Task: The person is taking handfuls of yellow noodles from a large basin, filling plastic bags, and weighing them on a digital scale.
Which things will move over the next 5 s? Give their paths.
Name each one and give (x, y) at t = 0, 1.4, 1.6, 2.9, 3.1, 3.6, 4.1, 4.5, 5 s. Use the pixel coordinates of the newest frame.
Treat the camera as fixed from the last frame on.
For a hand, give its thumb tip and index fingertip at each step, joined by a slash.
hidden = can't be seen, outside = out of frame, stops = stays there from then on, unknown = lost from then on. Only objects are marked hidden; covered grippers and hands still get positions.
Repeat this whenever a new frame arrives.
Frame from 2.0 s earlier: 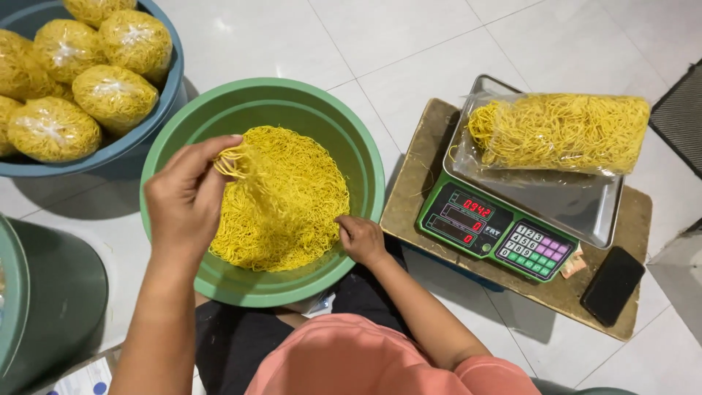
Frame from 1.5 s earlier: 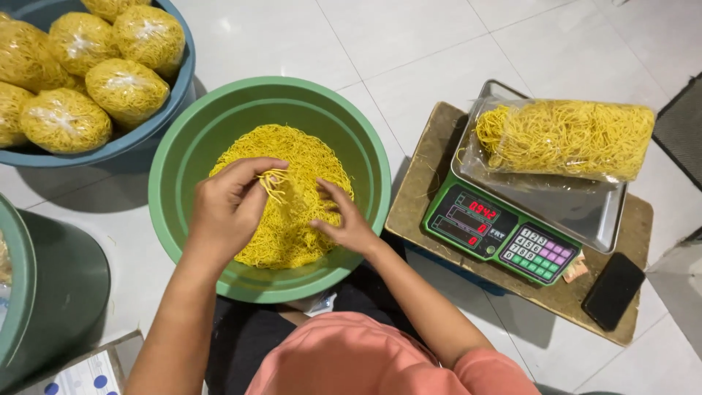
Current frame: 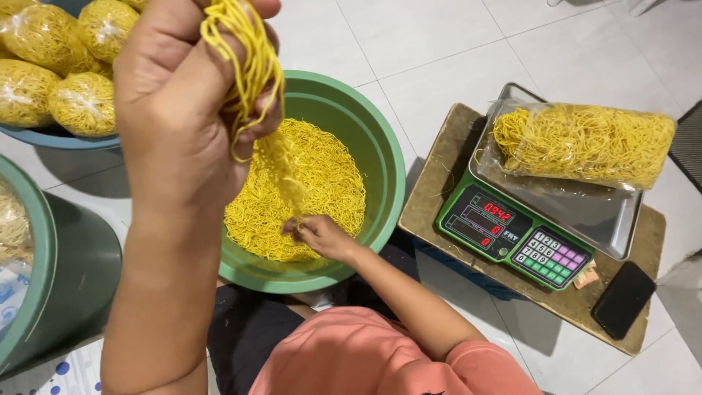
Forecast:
small clump of yellow noodles: (250, 71) (412, 205) (518, 200) (575, 204) (570, 208) stops
large handful of yellow noodles: hidden hidden hidden hidden hidden hidden hidden (290, 173) (305, 176)
left hand: (236, 34)/(261, 6) (283, 258)/(288, 241) (294, 274)/(292, 265) (290, 274)/(290, 266) (292, 271)/(292, 261) (311, 225)/(336, 193) (280, 230)/(296, 202) (265, 154)/(285, 129) (298, 170)/(317, 135)
right hand: (297, 229)/(284, 231) (414, 197)/(406, 195) (525, 198)/(523, 184) (607, 243)/(589, 207) (610, 255)/(596, 229) (580, 230)/(574, 215) (459, 227)/(451, 221) (386, 228)/(378, 225) (318, 218)/(308, 189)

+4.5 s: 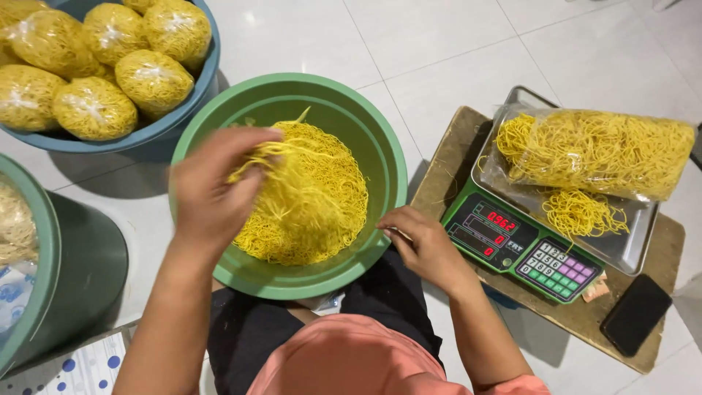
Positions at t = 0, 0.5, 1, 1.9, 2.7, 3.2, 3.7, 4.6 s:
large handful of yellow noodles: (285, 181) (303, 181) (305, 189) (216, 95) (228, 65) (271, 88) (337, 208) (563, 206)
left hand: (259, 161)/(278, 136) (293, 178)/(311, 143) (302, 212)/(310, 191) (167, 37)/(192, 38) outside (219, 21)/outside (335, 219)/(332, 176) (333, 277)/(327, 270)
right hand: (387, 233)/(379, 230) (318, 222)/(308, 193) (296, 188)/(292, 165) (328, 232)/(314, 233) (292, 231)/(296, 237) (316, 202)/(285, 231) (371, 186)/(343, 191) (543, 206)/(551, 192)

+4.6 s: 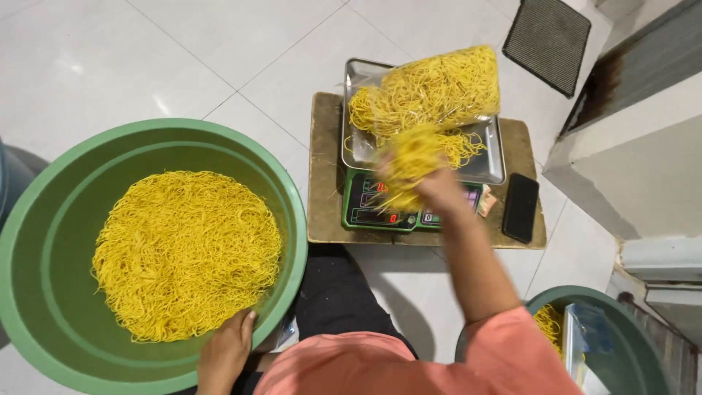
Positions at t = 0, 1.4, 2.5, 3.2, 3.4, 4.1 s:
left hand: (251, 320)/(246, 314) (248, 323)/(243, 321) (244, 274)/(242, 260) (458, 134)/(473, 128) (479, 123)/(479, 128) (381, 91)/(373, 110)
right hand: (393, 173)/(399, 155) (494, 141)/(492, 125) (533, 94)/(534, 90) (469, 148)/(497, 102) (454, 151)/(458, 132) (471, 147)/(470, 143)

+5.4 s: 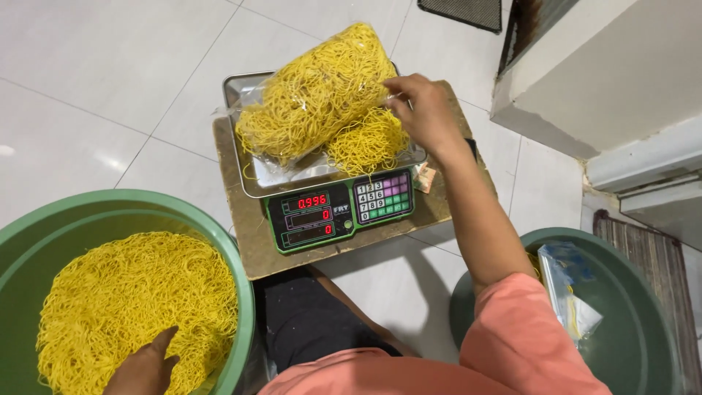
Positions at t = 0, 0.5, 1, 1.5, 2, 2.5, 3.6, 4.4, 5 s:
left hand: (173, 361)/(171, 330) (173, 368)/(169, 337) (170, 362)/(168, 332) (173, 357)/(172, 328) (177, 356)/(175, 326) (182, 354)/(181, 321) (333, 149)/(318, 96) (117, 276)/(132, 263) outside
right hand: (389, 99)/(385, 84) (408, 104)/(405, 93) (417, 112)/(415, 101) (427, 119)/(424, 107) (425, 119)/(422, 107) (406, 114)/(401, 110) (363, 81)/(362, 78) (386, 107)/(380, 97) (374, 121)/(399, 102)

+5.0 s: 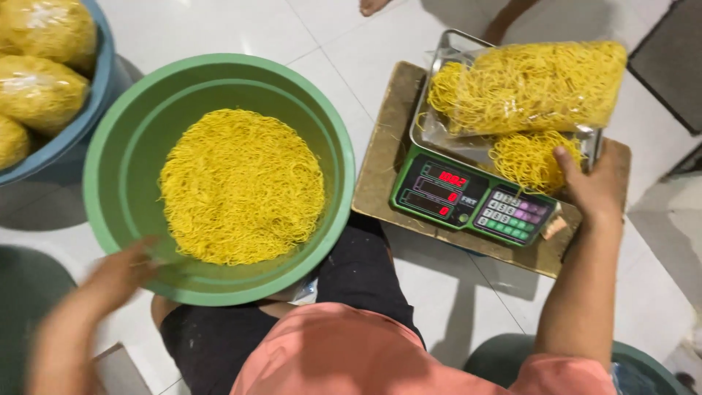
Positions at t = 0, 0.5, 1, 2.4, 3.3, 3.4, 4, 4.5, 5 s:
clear plastic bag of yellow noodles: (526, 88) (526, 88) (526, 88) (277, 254) (261, 254) (259, 256) (232, 252) (233, 252) (219, 255)
small clump of yellow noodles: (532, 160) (518, 141) (575, 146) (276, 220) hidden hidden hidden hidden hidden
left hand: (146, 270)/(147, 242) (120, 268)/(111, 236) (400, 92)/(416, 64) (237, 241)/(242, 228) (225, 230)/(229, 226) (217, 229)/(223, 225) (174, 240)/(165, 220) outside (196, 287)/(167, 253)
right hand: (556, 149)/(590, 146) (497, 149)/(533, 135) (563, 183)/(578, 137) (270, 222)/(270, 208) (247, 255)/(253, 244) (247, 253)/(250, 241) (258, 233)/(249, 228) (257, 231)/(242, 217) (244, 243)/(234, 238)

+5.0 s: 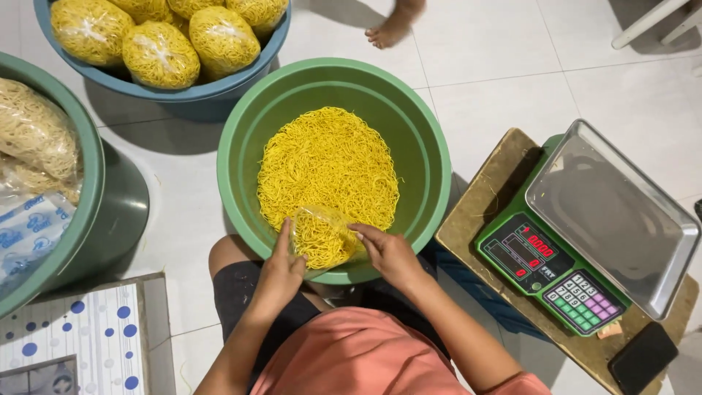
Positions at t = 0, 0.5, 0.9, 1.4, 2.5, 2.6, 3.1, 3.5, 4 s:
clear plastic bag of yellow noodles: (324, 238) (329, 236) (332, 233) (327, 224) (342, 240) (342, 240) (331, 234) (324, 233) (325, 229)
left hand: (301, 258)/(286, 217) (312, 252)/(296, 210) (320, 250)/(304, 206) (332, 265)/(337, 236) (320, 260)/(309, 220) (320, 260)/(311, 221) (332, 256)/(337, 253) (338, 259)/(326, 260) (342, 242)/(341, 248)
right hand: (362, 239)/(352, 230) (351, 245)/(351, 247) (338, 246)/(338, 249) (318, 250)/(321, 256) (398, 262)/(381, 232) (397, 270)/(373, 235) (362, 254)/(368, 264) (359, 260)/(364, 266) (349, 258)/(347, 253)

